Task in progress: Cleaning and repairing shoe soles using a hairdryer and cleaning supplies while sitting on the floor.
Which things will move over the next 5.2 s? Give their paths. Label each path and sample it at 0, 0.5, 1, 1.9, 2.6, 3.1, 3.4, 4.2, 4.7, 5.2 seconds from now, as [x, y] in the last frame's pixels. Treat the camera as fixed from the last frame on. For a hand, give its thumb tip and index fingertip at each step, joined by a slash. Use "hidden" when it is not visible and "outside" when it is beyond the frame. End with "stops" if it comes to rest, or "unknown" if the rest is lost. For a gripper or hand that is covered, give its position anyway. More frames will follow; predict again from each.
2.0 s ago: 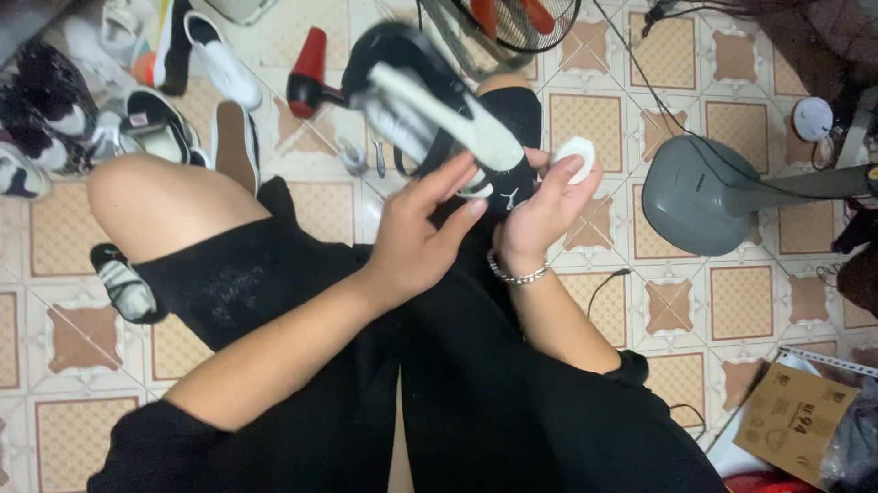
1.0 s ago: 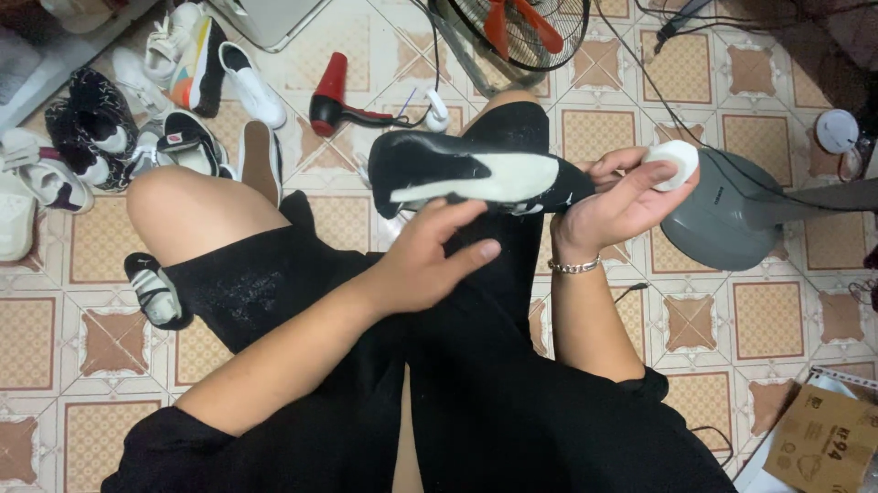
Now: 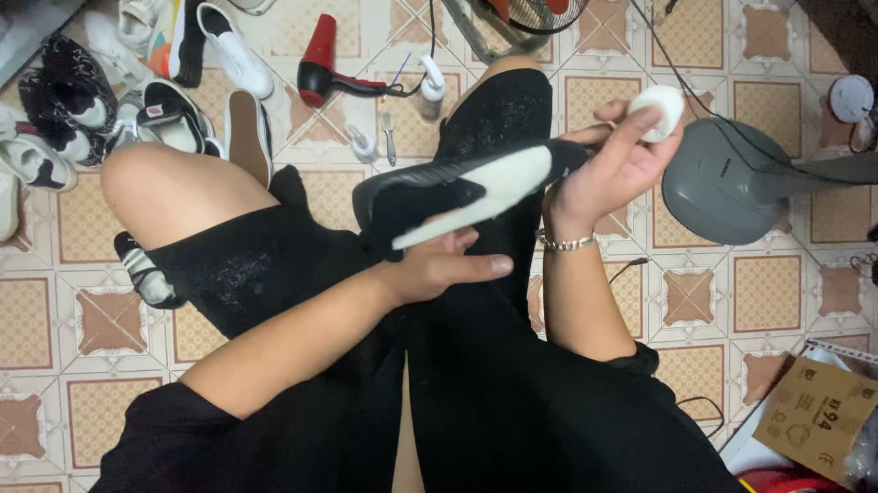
black shoe with white side stripe: [469, 192] [449, 197] [458, 195] [457, 202] [457, 204] [455, 209] [454, 215] [443, 223] [447, 220] [444, 216]
round white sponge: [657, 112] [499, 192] [545, 158] [520, 191] [540, 169] [536, 162] [531, 178] [507, 194] [503, 180] [510, 160]
left hand: [500, 270]/[506, 223] [490, 275]/[504, 194] [493, 284]/[522, 170] [492, 290]/[520, 185] [491, 294]/[521, 189] [489, 294]/[512, 207] [489, 289]/[509, 222] [476, 285]/[483, 253] [480, 273]/[489, 225] [474, 280]/[473, 248]
right hand: [668, 125]/[664, 106] [502, 185]/[512, 162] [527, 162]/[538, 144] [518, 182]/[526, 162] [524, 167]/[532, 155] [521, 169]/[530, 155] [517, 173]/[527, 155] [498, 182]/[508, 165] [494, 185]/[502, 172] [499, 170]/[506, 158]

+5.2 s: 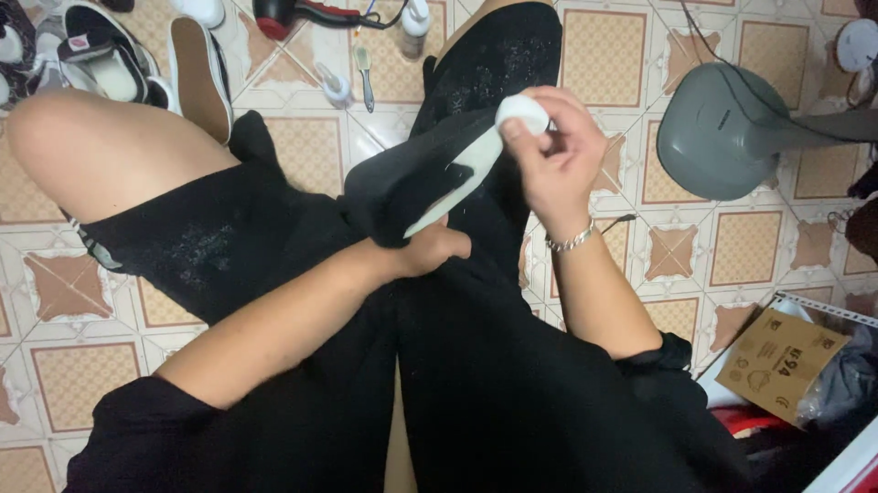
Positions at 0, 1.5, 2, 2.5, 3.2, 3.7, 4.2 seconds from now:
black shoe with white side stripe: [436, 171] [415, 164] [411, 160] [413, 160] [415, 161] [407, 153] [407, 154]
round white sponge: [523, 116] [506, 116] [494, 123] [490, 134] [502, 117] stops
left hand: [465, 246]/[465, 210] [440, 239]/[450, 208] [434, 231]/[462, 171] [441, 232]/[431, 222] [442, 228]/[450, 203] [433, 222]/[470, 170] [427, 221]/[470, 151]
right hand: [508, 127]/[517, 113] [498, 120]/[505, 107] [475, 133]/[486, 117] [479, 135]/[490, 117] [486, 123]/[499, 103] [488, 124]/[496, 108] [481, 132]/[489, 114]

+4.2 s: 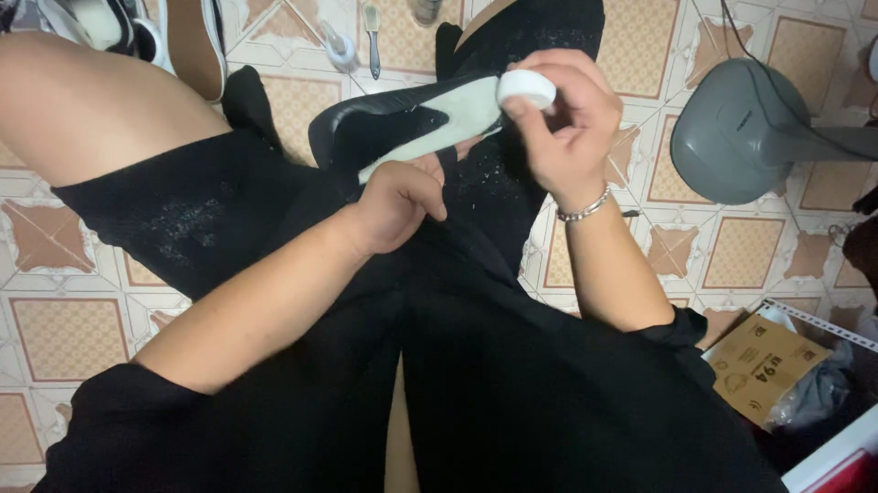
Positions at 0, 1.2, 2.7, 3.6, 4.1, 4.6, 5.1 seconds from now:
black shoe with white side stripe: [418, 126] [459, 127] [451, 125] [446, 127] [450, 133] stops
round white sponge: [525, 90] [528, 219] [553, 90] [538, 103] [543, 98] [540, 99] [539, 107]
left hand: [435, 202]/[488, 127] [456, 226]/[513, 148] [450, 198]/[506, 129] [447, 203]/[507, 130] [449, 209]/[507, 130] [443, 210]/[507, 124] [442, 212]/[507, 131]
right hand: [504, 107]/[515, 88] [536, 203]/[540, 184] [520, 113]/[532, 90] [523, 108]/[536, 84] [525, 109]/[530, 88] stops

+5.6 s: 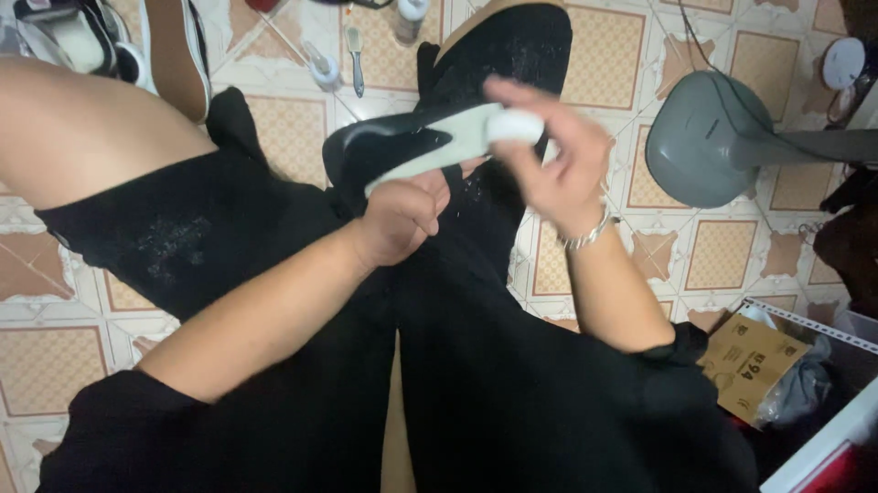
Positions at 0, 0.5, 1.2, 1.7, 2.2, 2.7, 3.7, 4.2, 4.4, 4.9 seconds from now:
black shoe with white side stripe: [432, 145] [434, 148] [441, 154] [436, 143] [439, 145] [436, 72] outside outside outside [382, 63]
round white sponge: [514, 129] [523, 111] [539, 101] [535, 100] [542, 107] [603, 103] [576, 155] stops
small cleaning brush: [357, 62] [357, 62] [357, 62] [357, 62] [357, 62] hidden hidden hidden hidden [539, 70]
left hand: [427, 222]/[491, 137] [443, 232]/[485, 158] [453, 236]/[458, 218] [437, 224]/[427, 209] [447, 226]/[468, 186] [424, 176]/[441, 154] [366, 75]/[356, 84] [362, 97]/[364, 66] [362, 55]/[376, 36] [413, 169]/[448, 90]
right hand: [503, 125]/[506, 105] [508, 115]/[516, 88] [516, 119]/[523, 88] [507, 122]/[515, 101] [512, 134]/[522, 105] [594, 108]/[608, 96] [361, 53]/[367, 62] [352, 23]/[354, 25] [369, 32]/[368, 30] [543, 83]/[549, 51]

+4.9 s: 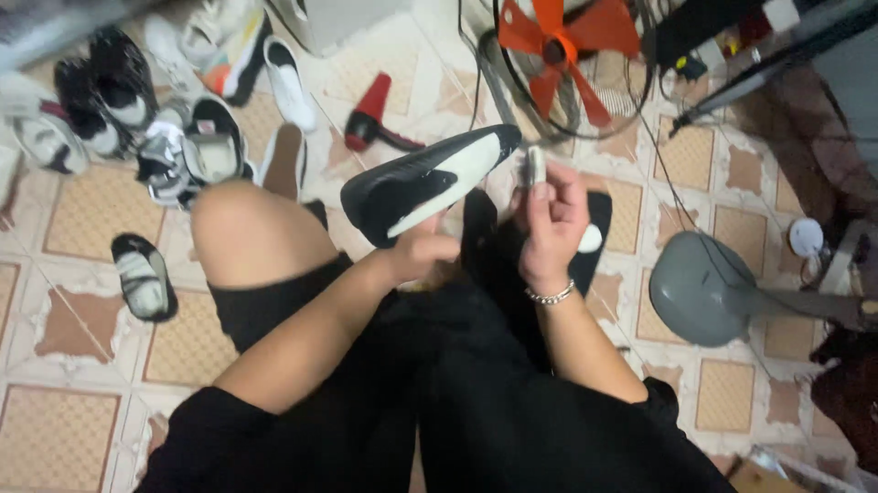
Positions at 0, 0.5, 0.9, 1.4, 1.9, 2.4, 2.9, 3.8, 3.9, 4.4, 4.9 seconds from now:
black shoe with white side stripe: [429, 181] [456, 268] [466, 277] [467, 279] [463, 270] [467, 280] [464, 276] [463, 274] [466, 278] [466, 275] [460, 287]
small cleaning brush: [536, 175] [508, 296] [507, 295] [529, 265] [511, 292] [522, 269] [513, 291] [506, 296] [540, 264] [508, 297] [515, 267]
left hand: [450, 249]/[473, 198] [476, 331]/[499, 292] [478, 335]/[507, 284] [480, 341]/[509, 288] [476, 335]/[492, 304] [484, 341]/[508, 287] [482, 336]/[509, 291] [476, 336]/[490, 302] [482, 340]/[488, 309] [482, 337]/[484, 317] [486, 349]/[503, 309]
right hand: [539, 188]/[541, 170] [515, 299]/[522, 280] [509, 298]/[514, 284] [530, 274]/[533, 263] [516, 297]/[518, 284] [521, 277]/[527, 269] [515, 296]/[518, 284] [510, 297]/[514, 289] [530, 278]/[533, 273] [513, 298]/[517, 288] [516, 279]/[521, 273]

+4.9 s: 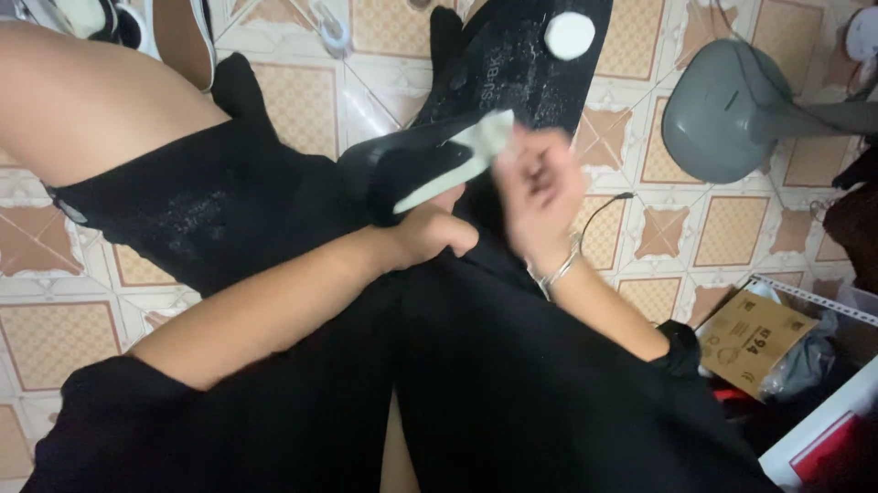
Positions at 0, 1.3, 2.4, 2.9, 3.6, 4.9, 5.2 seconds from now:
small cleaning brush: [506, 137] [471, 182] [524, 130] [508, 136] [517, 126] [498, 143] [521, 142]
left hand: [463, 245]/[490, 193] [444, 235]/[482, 180] [453, 239]/[492, 178] [445, 239]/[501, 158] [445, 239]/[487, 175] [472, 249]/[504, 169] [473, 247]/[507, 165]
right hand: [506, 155]/[514, 146] [485, 183]/[493, 170] [524, 145]/[530, 134] [503, 155]/[512, 143] [514, 143]/[523, 130] [512, 152]/[520, 135] [521, 152]/[530, 134]

